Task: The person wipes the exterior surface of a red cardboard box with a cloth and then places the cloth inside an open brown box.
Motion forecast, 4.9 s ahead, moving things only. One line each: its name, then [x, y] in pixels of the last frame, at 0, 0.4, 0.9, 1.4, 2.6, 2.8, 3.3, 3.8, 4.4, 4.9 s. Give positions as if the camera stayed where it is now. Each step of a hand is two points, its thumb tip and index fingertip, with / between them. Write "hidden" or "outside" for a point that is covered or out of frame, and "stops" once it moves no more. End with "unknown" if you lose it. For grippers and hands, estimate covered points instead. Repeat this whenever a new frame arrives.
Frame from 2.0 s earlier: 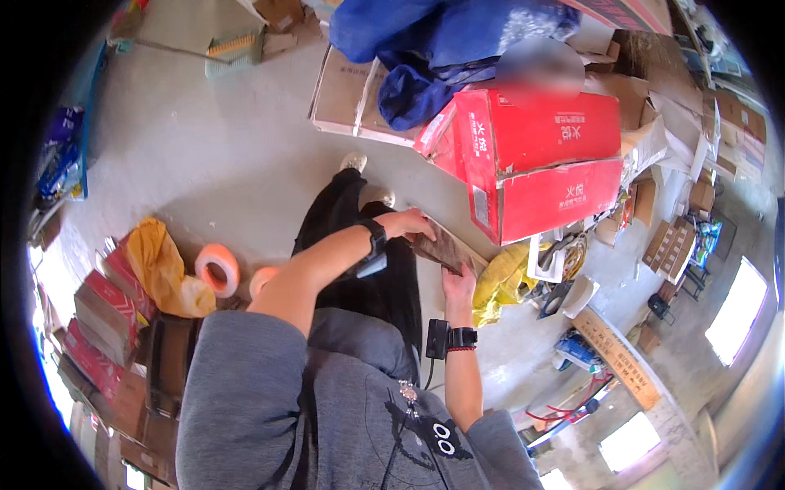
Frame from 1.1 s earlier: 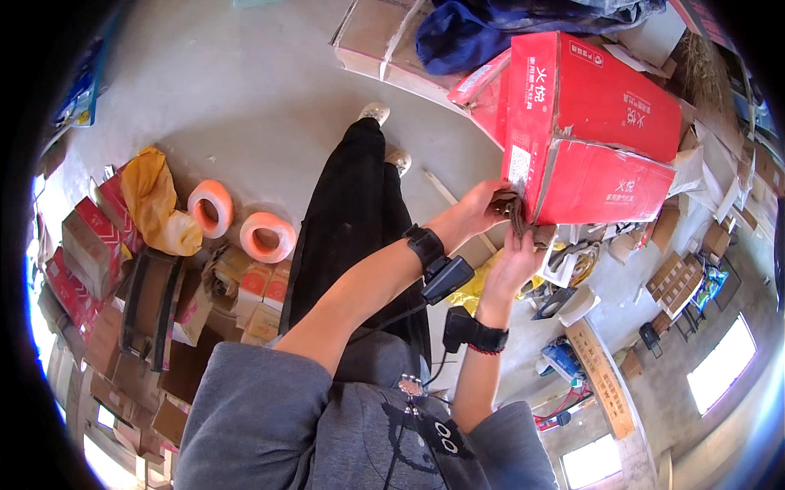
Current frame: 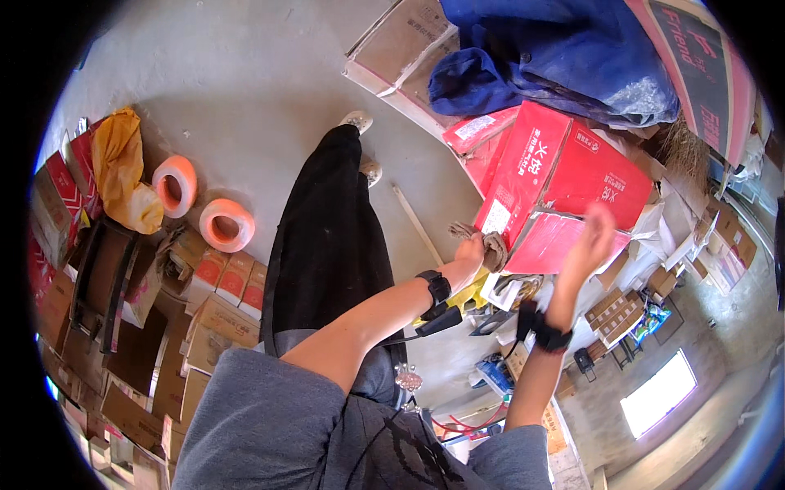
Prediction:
brown cloth: [489, 247] [493, 246] [493, 251] [511, 209] [482, 200] [480, 193] [478, 195] [478, 195] [474, 172] [458, 169]
red cardboard box: [562, 196] [558, 194] [567, 214] [569, 217] [572, 226] [572, 226] [572, 226] [547, 222] stops
left hand: [477, 229]/[479, 241] [474, 221]/[476, 232] [477, 228]/[495, 231] [493, 184]/[517, 191] [487, 167]/[489, 176] [485, 164]/[485, 175] [493, 153]/[476, 172] [496, 188]/[481, 163] [488, 172]/[480, 166] [483, 162]/[459, 165]
right hand: [590, 213]/[593, 207] [596, 131]/[594, 129] [580, 145]/[577, 143] [565, 154]/[565, 150] [521, 209]/[530, 184] [515, 219]/[502, 191] [528, 282]/[535, 277] [527, 282]/[522, 280] [524, 283]/[524, 281] [523, 287]/[523, 285]

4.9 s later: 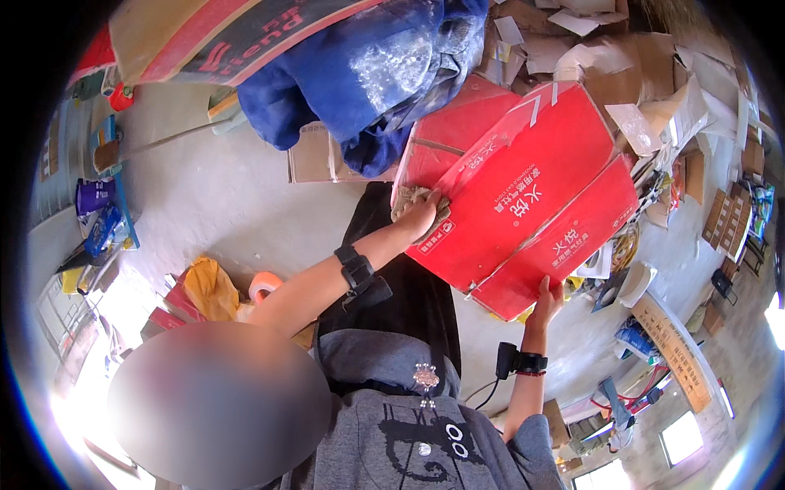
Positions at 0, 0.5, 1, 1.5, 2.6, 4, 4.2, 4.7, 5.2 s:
brown cloth: [423, 205] [448, 174] [502, 148] [538, 118] [532, 71] [459, 209] hidden hidden hidden
red cardboard box: [527, 202] [529, 205] [528, 205] [531, 203] [530, 203] [547, 223] [557, 243] [524, 210] [524, 196]
left hand: [433, 189]/[429, 196] [470, 156]/[476, 171] [513, 130]/[524, 139] [541, 94]/[557, 108] [536, 42]/[540, 49] [472, 251]/[477, 252] [471, 257]/[492, 263] [339, 190]/[395, 156] [370, 192]/[416, 152]
right hand: [546, 276]/[551, 271] [546, 278]/[550, 274] [544, 279]/[551, 275] [538, 281]/[546, 277] [531, 279]/[543, 277] [564, 339]/[563, 335] [568, 353]/[568, 348] [521, 252]/[533, 238] [523, 220]/[540, 197]

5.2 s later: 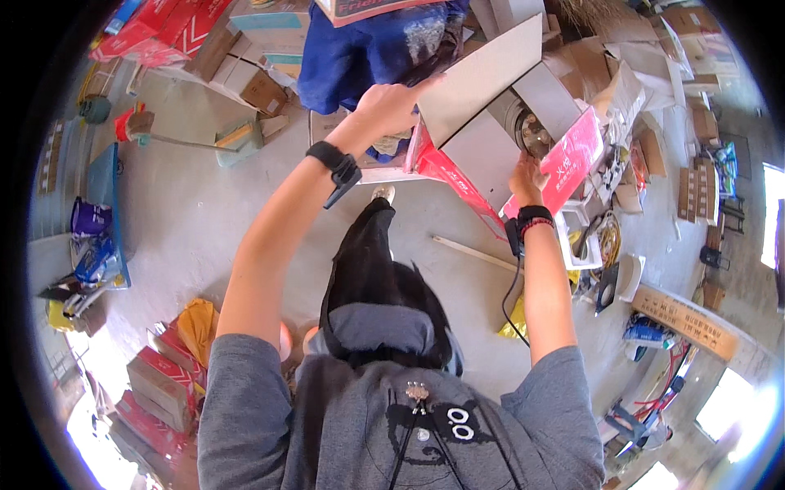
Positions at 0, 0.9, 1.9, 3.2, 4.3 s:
brown cloth: hidden hidden [372, 136] [455, 172] [514, 264]
red cardboard box: [513, 132] [514, 144] [521, 152] [520, 169] [517, 170]
left hand: [410, 114]/[444, 76] [399, 105]/[427, 71] [386, 111]/[416, 73] [442, 158]/[434, 159] [521, 257]/[508, 249]
right hand: [517, 170]/[524, 151] [557, 203]/[559, 192] [554, 190]/[560, 190] [551, 213]/[555, 213] [555, 204]/[560, 194]

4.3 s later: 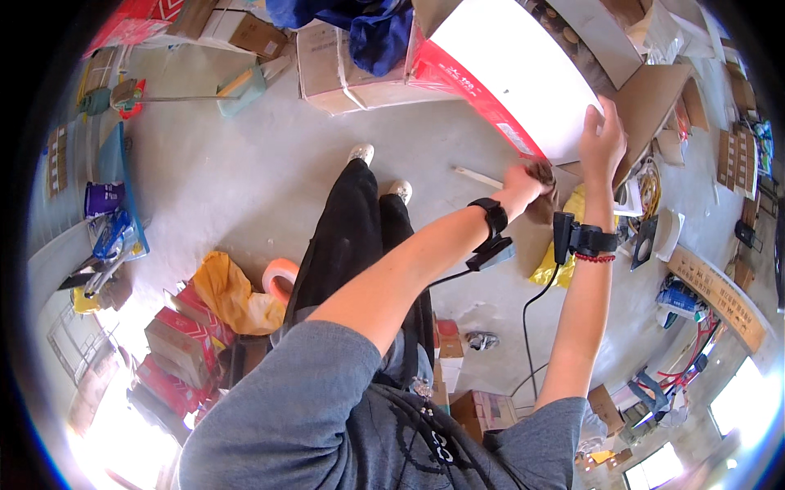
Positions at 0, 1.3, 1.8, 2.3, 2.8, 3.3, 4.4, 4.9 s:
brown cloth: [542, 191] [342, 140] [446, 107] [513, 70] [420, 217] [621, 98] [672, 81] [684, 74]
red cardboard box: [540, 73] [530, 51] [533, 53] [533, 53] [533, 53] [533, 53] [562, 41] [600, 24]
left hand: [551, 183]/[535, 173] [340, 123]/[349, 120] [451, 81]/[451, 82] [515, 78]/[514, 57] [413, 199]/[395, 196] [620, 79]/[603, 65] [585, 33]/[579, 35] [625, 11]/[616, 10]
right hand: [590, 108]/[596, 98] [518, 137]/[534, 114] [603, 159]/[605, 150] [607, 183]/[596, 166] [633, 159]/[626, 143] [640, 126]/[614, 74] [684, 92]/[659, 65] [695, 86]/[672, 58]

